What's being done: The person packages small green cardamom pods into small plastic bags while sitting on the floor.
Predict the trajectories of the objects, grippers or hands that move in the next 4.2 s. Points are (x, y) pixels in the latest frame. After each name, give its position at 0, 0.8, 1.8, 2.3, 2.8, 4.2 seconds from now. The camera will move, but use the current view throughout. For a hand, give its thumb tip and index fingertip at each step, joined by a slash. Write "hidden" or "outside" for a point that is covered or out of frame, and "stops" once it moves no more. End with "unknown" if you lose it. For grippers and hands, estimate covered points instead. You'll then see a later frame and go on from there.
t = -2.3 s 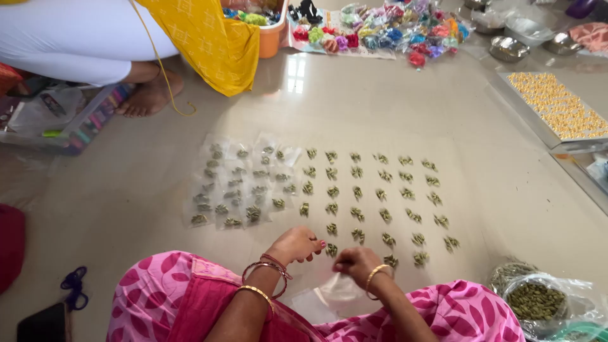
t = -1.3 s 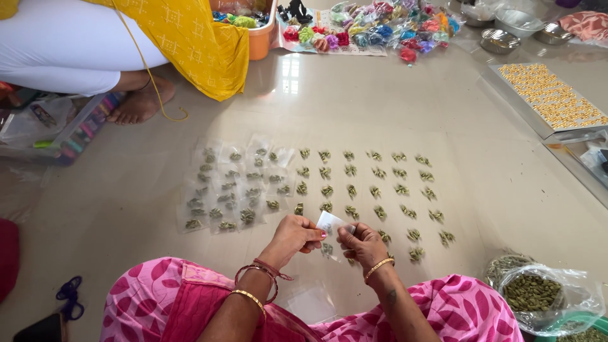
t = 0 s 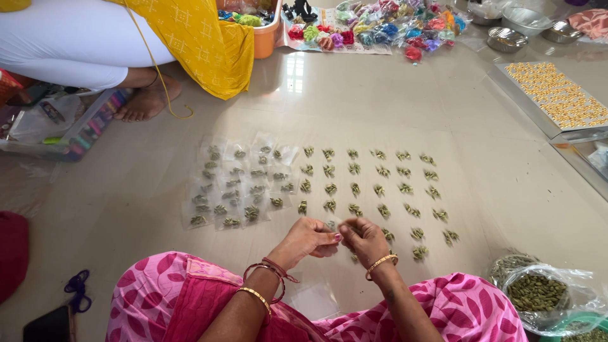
small clear plastic bag: (333, 231) (327, 239) hidden hidden (298, 246) hidden
small pile of cardamom pods: (302, 207) (302, 207) (301, 210) (312, 219) (301, 229) hidden
left hand: (338, 234)/(335, 240) (329, 230)/(325, 236) (291, 226)/(291, 228) (290, 228)/(289, 226) stops
right hand: (343, 226)/(343, 229) (335, 238)/(333, 239) (306, 219)/(300, 205) (314, 216)/(315, 215) (308, 233)/(302, 228) (299, 230)/(297, 224)

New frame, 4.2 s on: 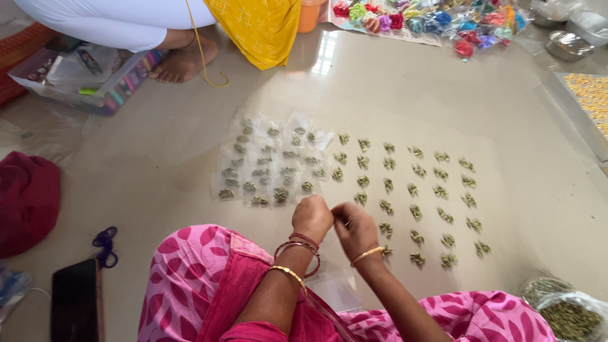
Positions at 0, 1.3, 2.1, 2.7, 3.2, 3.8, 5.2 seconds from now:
small clear plastic bag: hidden hidden (364, 274) (370, 235) (376, 238) (377, 231) (366, 228)
left hand: (324, 212)/(320, 211) (334, 219)/(333, 219) (333, 214)/(330, 211) (372, 230)/(364, 229) (377, 227)/(369, 232) (378, 225)/(374, 227) (374, 223)/(370, 223)
right hand: (337, 219)/(335, 213) (364, 193)/(364, 191) (346, 249)/(352, 244) (383, 228)/(383, 230) (386, 223)/(382, 227) (387, 216)/(385, 231) (382, 223)/(384, 215)

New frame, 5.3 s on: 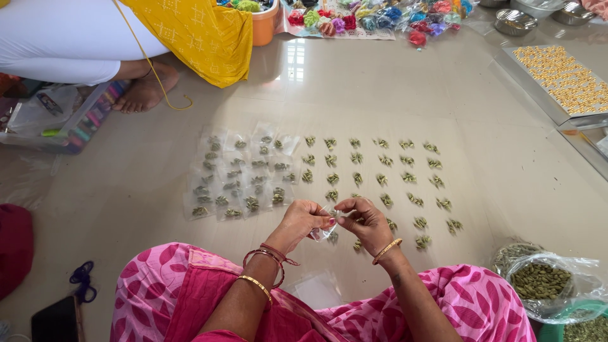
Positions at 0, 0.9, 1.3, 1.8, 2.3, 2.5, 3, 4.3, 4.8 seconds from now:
small clear plastic bag: (326, 225) (313, 240) hidden hidden hidden (311, 239) (309, 241) (197, 229) (194, 226)
small pile of cardamom pods: (333, 237) (333, 237) (333, 237) (326, 231) (319, 224) (317, 230) (309, 244) (195, 230) (193, 227)
left hand: (333, 219)/(328, 220) (311, 225)/(309, 224) (297, 221)/(298, 220) (301, 221)/(301, 219) (307, 223)/(306, 222) (312, 226)/(308, 223) (309, 222)/(308, 229) (194, 213)/(192, 215) (237, 181)/(225, 173)
right hand: (339, 220)/(340, 210) (313, 240)/(314, 238) (354, 216)/(351, 212) (333, 242)/(332, 239) (327, 219)/(325, 218) (322, 224)/(317, 222) (327, 223)/(324, 216) (327, 295)/(327, 270) (336, 266)/(333, 268)

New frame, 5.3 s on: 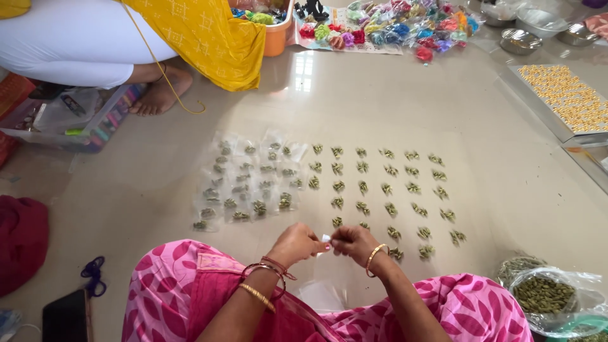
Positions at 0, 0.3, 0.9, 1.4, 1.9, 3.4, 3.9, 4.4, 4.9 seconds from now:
small clear plastic bag: (325, 244) (329, 236) (326, 225) (324, 230) (327, 247) hidden hidden hidden hidden
small pile of cardamom pods: (313, 182) (313, 182) (313, 182) (313, 182) (313, 182) hidden (322, 216) hidden hidden
left hand: (326, 246)/(316, 249) (322, 231)/(322, 234) (330, 231)/(325, 236) (325, 225)/(323, 226) (328, 227)/(325, 230) (302, 218)/(302, 220) (301, 220)/(299, 219) stops
right hand: (334, 242)/(332, 244) (337, 230)/(339, 233) (340, 226)/(340, 231) (334, 230)/(335, 234) (334, 235)/(337, 230) (318, 206)/(318, 199) (330, 213)/(328, 211) (313, 223)/(307, 217) (323, 229)/(320, 224)

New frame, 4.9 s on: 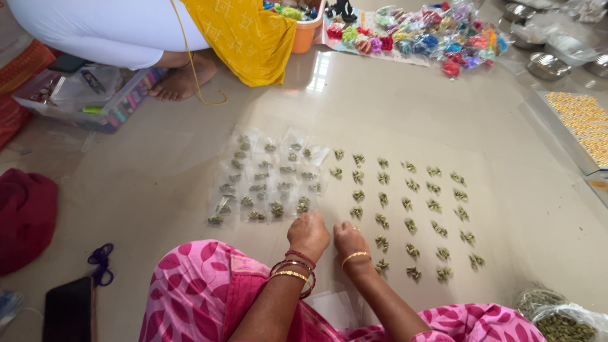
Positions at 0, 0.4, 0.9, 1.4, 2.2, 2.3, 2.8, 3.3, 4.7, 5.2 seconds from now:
small clear plastic bag: hidden hidden (286, 241) (234, 219) (246, 218) stops
small clear plastic bag: hidden hidden hidden hidden (356, 282) (367, 263) (366, 241) (362, 234) (367, 241) (367, 229)
small pile of cardamom pods: hidden hidden (287, 242) (233, 219) (245, 217) stops
left hand: (319, 231)/(316, 228) (319, 229)/(316, 229) (334, 204)/(317, 202) (336, 200)/(322, 202) (339, 209)/(325, 211) (351, 213)/(336, 221) (363, 231)/(359, 233) (366, 231)/(360, 238) (366, 227)/(358, 238) (360, 217)/(355, 228)
right hand: (341, 240)/(339, 234) (333, 233)/(334, 228) (301, 235)/(301, 233) (262, 217)/(270, 210) (354, 275)/(356, 270) (363, 251)/(363, 252) (380, 235)/(380, 239) (378, 233)/(374, 240) (379, 230)/(381, 240) (398, 220)/(387, 229)

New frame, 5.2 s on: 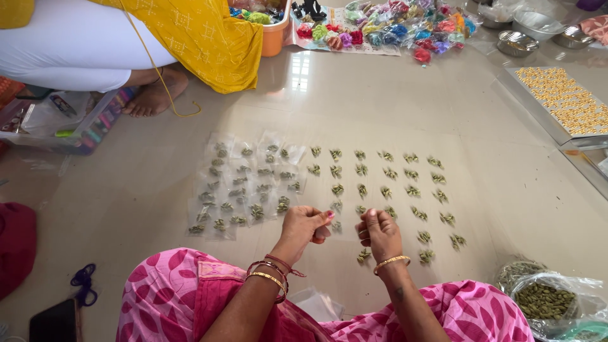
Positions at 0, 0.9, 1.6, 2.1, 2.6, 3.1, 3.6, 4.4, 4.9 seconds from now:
small clear plastic bag: (339, 223) (331, 234) (334, 239) (335, 233) (332, 231) hidden hidden hidden hidden
small pile of cardamom pods: (313, 170) (313, 170) (313, 170) (313, 170) (313, 170) (313, 170) (315, 172) (327, 189) hidden
left hand: (331, 212)/(328, 223) (325, 213)/(310, 203) (330, 223)/(324, 227) (330, 220)/(326, 226) (330, 224)/(328, 225) (308, 230)/(310, 230) (301, 232)/(303, 233) (298, 227)/(300, 226) (305, 226)/(299, 224)
right hand: (369, 211)/(360, 220) (335, 231)/(328, 230) (342, 224)/(350, 216) (341, 225)/(346, 224) (319, 256)/(310, 244) (320, 249)/(319, 256) (323, 183)/(304, 167) (330, 195)/(329, 192) (311, 228)/(305, 222)

